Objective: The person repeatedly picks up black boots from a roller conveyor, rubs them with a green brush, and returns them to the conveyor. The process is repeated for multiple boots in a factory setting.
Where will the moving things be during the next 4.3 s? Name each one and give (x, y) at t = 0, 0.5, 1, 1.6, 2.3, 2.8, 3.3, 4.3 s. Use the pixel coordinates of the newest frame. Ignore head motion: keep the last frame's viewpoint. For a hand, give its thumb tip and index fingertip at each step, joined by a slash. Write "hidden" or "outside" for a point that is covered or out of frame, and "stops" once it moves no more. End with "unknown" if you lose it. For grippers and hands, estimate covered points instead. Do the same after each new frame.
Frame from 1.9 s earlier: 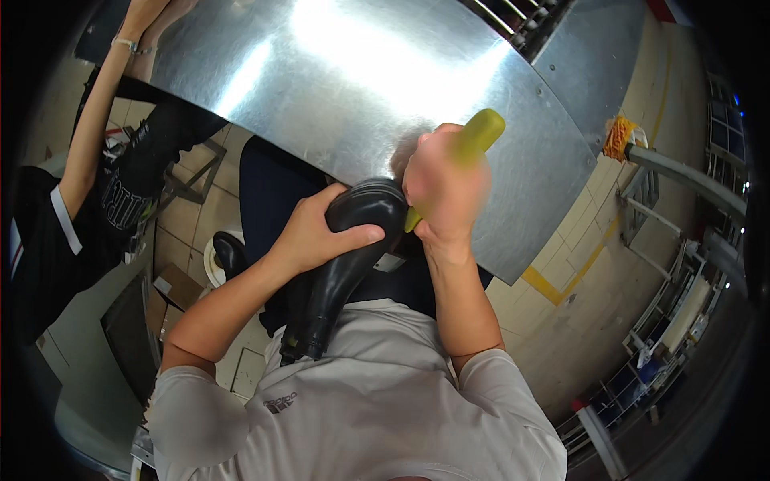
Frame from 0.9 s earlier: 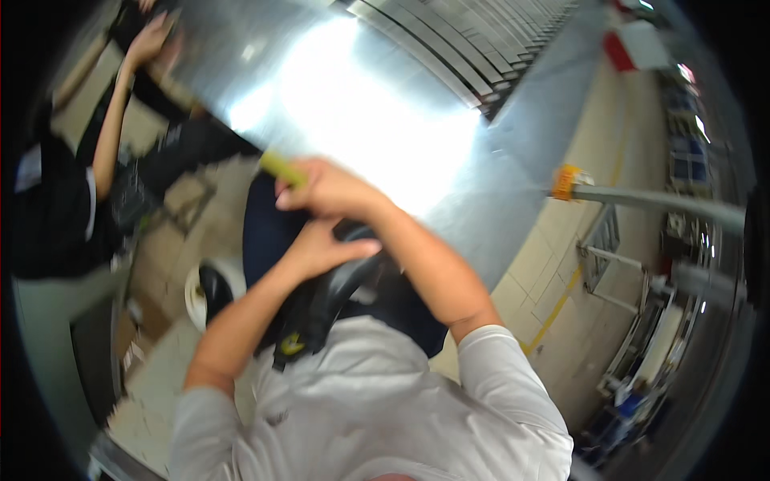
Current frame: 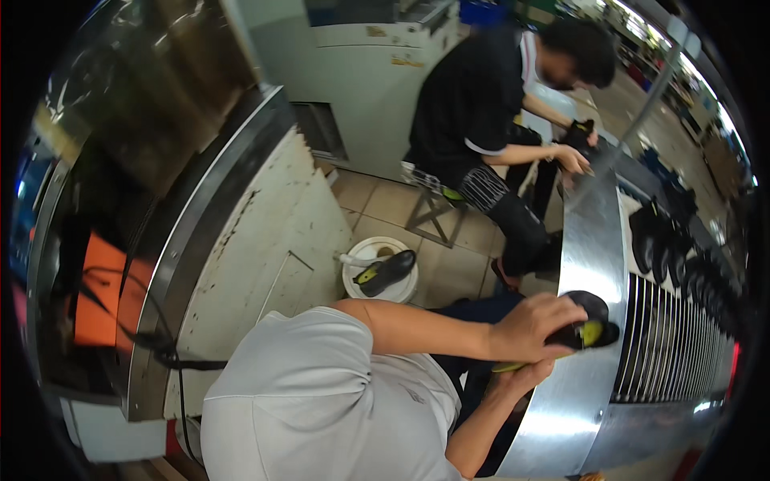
green stick-shaped brush: (515, 364) (594, 337) (599, 378) (592, 388) (597, 381) (606, 398) (621, 400) (619, 394)
black ankle boot: (582, 322) (176, 131) hidden hidden hidden hidden hidden hidden
black ankle boot: (646, 234) (646, 234) (646, 234) (646, 234) (633, 223) (585, 354) (571, 367) (569, 371)
left hand: (559, 353)/(582, 311) (170, 118)/(151, 136) (104, 140)/(90, 166) (603, 191)/(599, 172) (636, 197)/(627, 193) (586, 338)/(587, 347) (577, 365)/(573, 366) (576, 372)/(573, 372)
right hand: (548, 346)/(547, 322) (601, 316)/(601, 310) (616, 363)/(611, 359) (607, 379)/(604, 379) (608, 365)/(605, 368) (624, 396)/(615, 393) (641, 392)/(627, 394) (632, 384)/(617, 384)

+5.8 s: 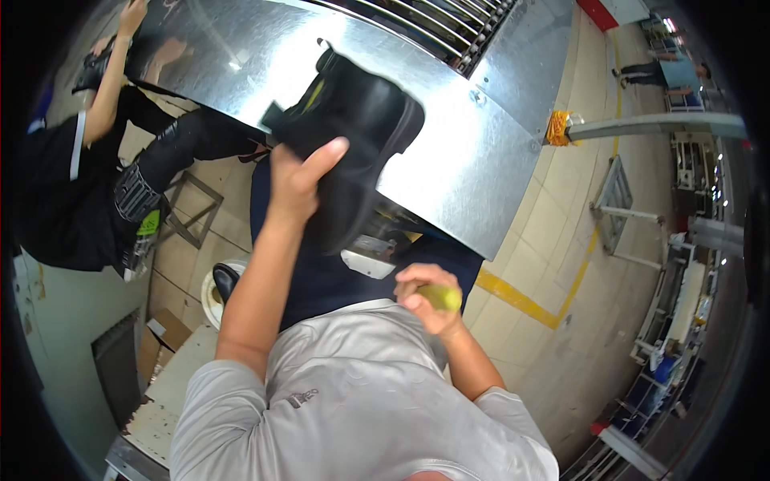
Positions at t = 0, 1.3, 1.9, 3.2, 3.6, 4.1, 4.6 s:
green stick-shaped brush: (436, 296) (410, 130) (433, 131) (435, 147) (429, 152) (363, 94) (508, 171)
black ankle boot: (349, 138) (305, 188) (318, 202) (306, 199) (320, 202) (331, 201) (406, 189)
left hand: (341, 151)/(339, 127) (293, 222)/(282, 181) (316, 225)/(307, 191) (313, 231)/(302, 178) (325, 230)/(317, 185) (335, 228)/(336, 186) (382, 221)/(409, 208)
right hand: (402, 295)/(401, 273) (393, 114)/(386, 131) (430, 114)/(416, 123) (445, 117)/(424, 132) (418, 122)/(408, 137) (343, 91)/(350, 106) (484, 149)/(477, 159)

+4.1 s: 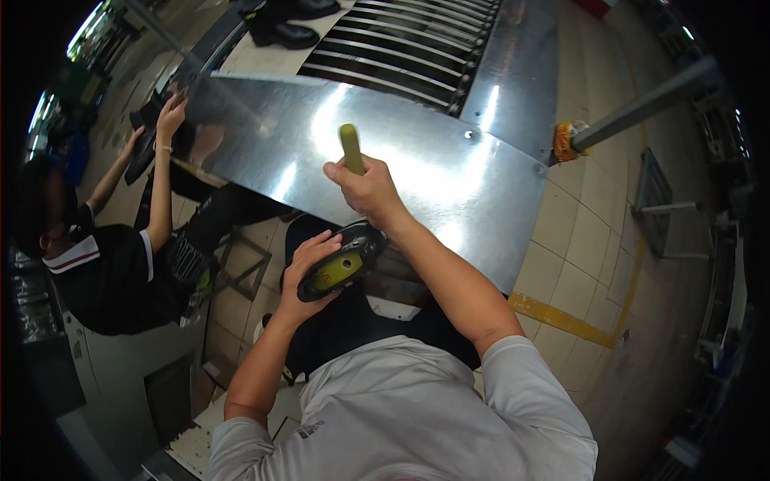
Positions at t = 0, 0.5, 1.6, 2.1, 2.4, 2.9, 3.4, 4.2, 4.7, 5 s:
green stick-shaped brush: (354, 162) (494, 208) (348, 113) (474, 208) (424, 256) (408, 210) (365, 171) (318, 142) (362, 177) (469, 187)
black ankle boot: (343, 259) (407, 240) (401, 230) (418, 214) (379, 251) (312, 268) (310, 260) (311, 266) (323, 256) (335, 210)
left hand: (350, 281)/(345, 246) (390, 272)/(410, 258) (406, 279)/(427, 268) (396, 167)/(366, 140) (389, 158)/(372, 144) (322, 176)/(335, 178) (319, 169)/(335, 157) (287, 168)/(299, 147) (333, 316)/(303, 277) (297, 227)/(287, 192)
right hand: (334, 164)/(346, 175) (465, 193)/(463, 202) (324, 110)/(339, 117) (444, 202)/(443, 186) (390, 250)/(396, 224) (382, 199)/(386, 177) (343, 156)/(349, 157) (297, 139)/(302, 135) (342, 185)/(347, 183) (453, 171)/(443, 175)

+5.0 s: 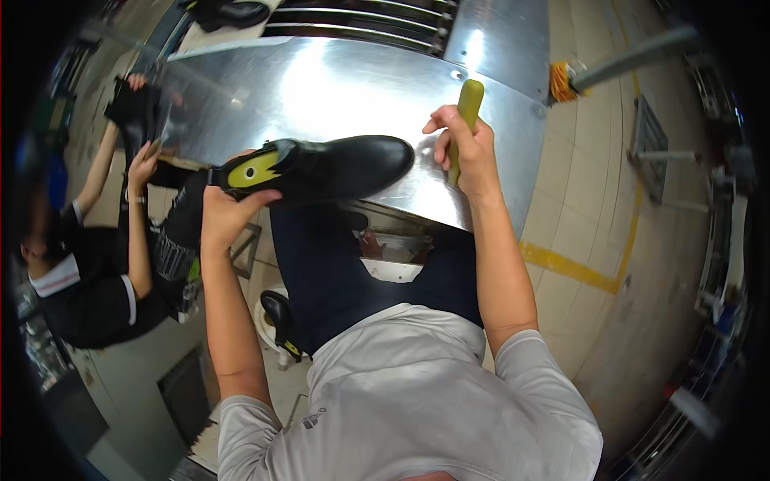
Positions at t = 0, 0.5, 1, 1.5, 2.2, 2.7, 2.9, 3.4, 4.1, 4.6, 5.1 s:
green stick-shaped brush: (464, 130) (460, 149) (454, 138) (451, 142) (451, 126) (422, 96) (402, 88) (423, 90) (451, 85) stops
black ankle boot: (315, 171) (340, 154) (316, 162) (323, 154) (324, 154) (323, 142) (315, 143) (304, 142) (313, 213) outside hidden
left hand: (275, 196)/(260, 160) (398, 198)/(385, 157) (406, 181)/(397, 134) (409, 176)/(396, 134) (410, 177)/(395, 136) (403, 174)/(385, 165) (400, 169)/(383, 167) (385, 160)/(362, 144) (312, 227)/(274, 223) outside outside
right hand: (445, 113)/(433, 119) (470, 115)/(457, 130) (448, 106)/(444, 123) (445, 109)/(443, 125) (440, 96)/(441, 113) (400, 76)/(407, 94) (378, 73)/(388, 88) (408, 65)/(411, 73) (435, 60)/(434, 62) (438, 55)/(435, 54) (441, 57)/(440, 68)

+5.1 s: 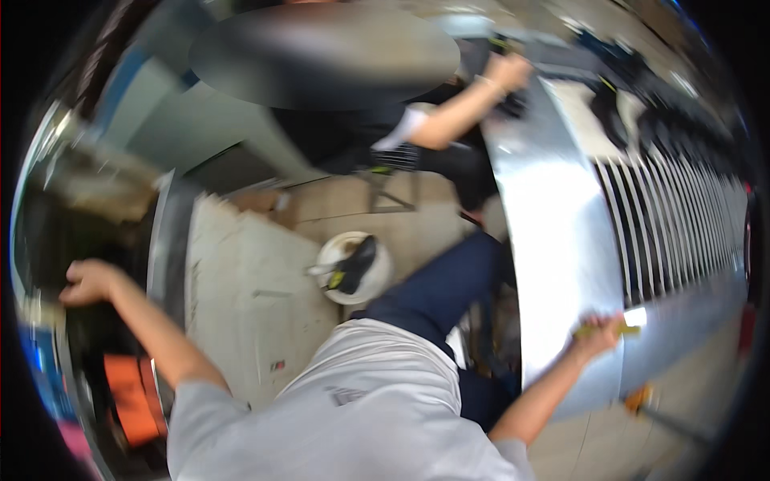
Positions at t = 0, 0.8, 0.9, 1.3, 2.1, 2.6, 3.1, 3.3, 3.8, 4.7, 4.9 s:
green stick-shaped brush: (605, 331) (578, 312) (576, 315) (570, 315) (600, 327) (624, 354) (628, 312) (619, 322) (601, 350) (599, 354) (553, 383)
black ankle boot: (608, 112) (608, 112) (612, 129) (600, 122) (561, 284) (564, 307) (566, 301) (566, 301) (567, 304) (564, 309) (562, 310)
left hand: (78, 256)/(71, 282) (600, 129)/(575, 112) (607, 127)/(580, 106) (613, 128)/(574, 106) (545, 257)/(555, 269) (560, 290)/(559, 293) (560, 298)/(559, 300) (560, 298)/(560, 298) (558, 294)/(560, 296) (565, 290)/(560, 296) (567, 291)/(560, 298)
right hand: (621, 314)/(614, 317) (574, 296)/(594, 295) (571, 298)/(592, 298) (566, 299)/(584, 300) (605, 306)/(622, 313) (644, 343)/(635, 334) (643, 299)/(625, 297) (631, 305)/(614, 303) (616, 341)/(597, 338) (598, 333)/(586, 344) (545, 346)/(542, 357)

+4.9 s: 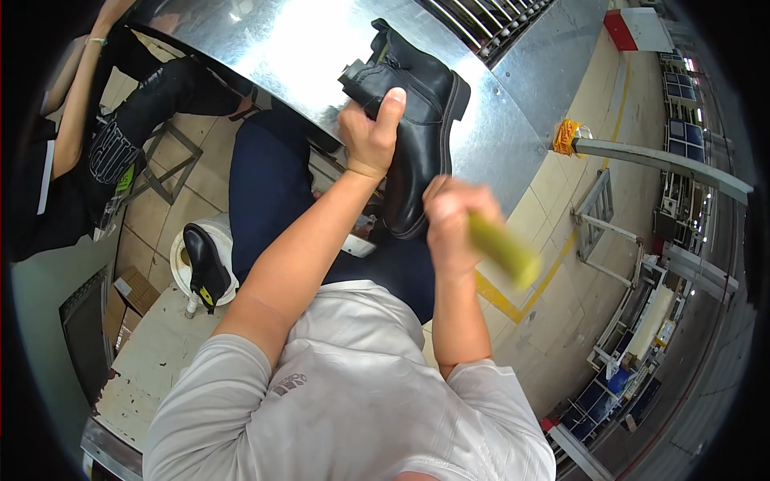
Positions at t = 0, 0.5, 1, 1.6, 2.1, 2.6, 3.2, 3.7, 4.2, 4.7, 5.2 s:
green stick-shaped brush: (484, 234) (448, 279) (456, 146) (456, 137) (445, 112) (520, 141) (516, 206) (478, 93) (413, 15) (490, 38) (368, 201)
black ankle boot: (411, 120) (355, 114) (311, 175) (318, 182) (332, 178) (378, 168) (407, 181) (393, 182) (397, 168) (410, 157) (311, 166)
left hand: (398, 92)/(396, 103) (328, 121)/(328, 89) (308, 207)/(297, 162) (324, 208)/(299, 167) (331, 210)/(318, 168) (361, 196)/(382, 166) (380, 226)/(399, 195) (382, 241)/(414, 229) (391, 228)/(429, 224) (406, 212)/(448, 202) (267, 152)/(313, 126)
right hand: (429, 197)/(437, 208) (397, 258)/(405, 230) (472, 114)/(446, 121) (465, 110)/(439, 117) (449, 84)/(431, 98) (515, 114)/(502, 102) (512, 181)/(500, 182) (443, 77)/(443, 93) (369, 2)/(384, 18) (449, 29)/(449, 33) (330, 190)/(346, 160)

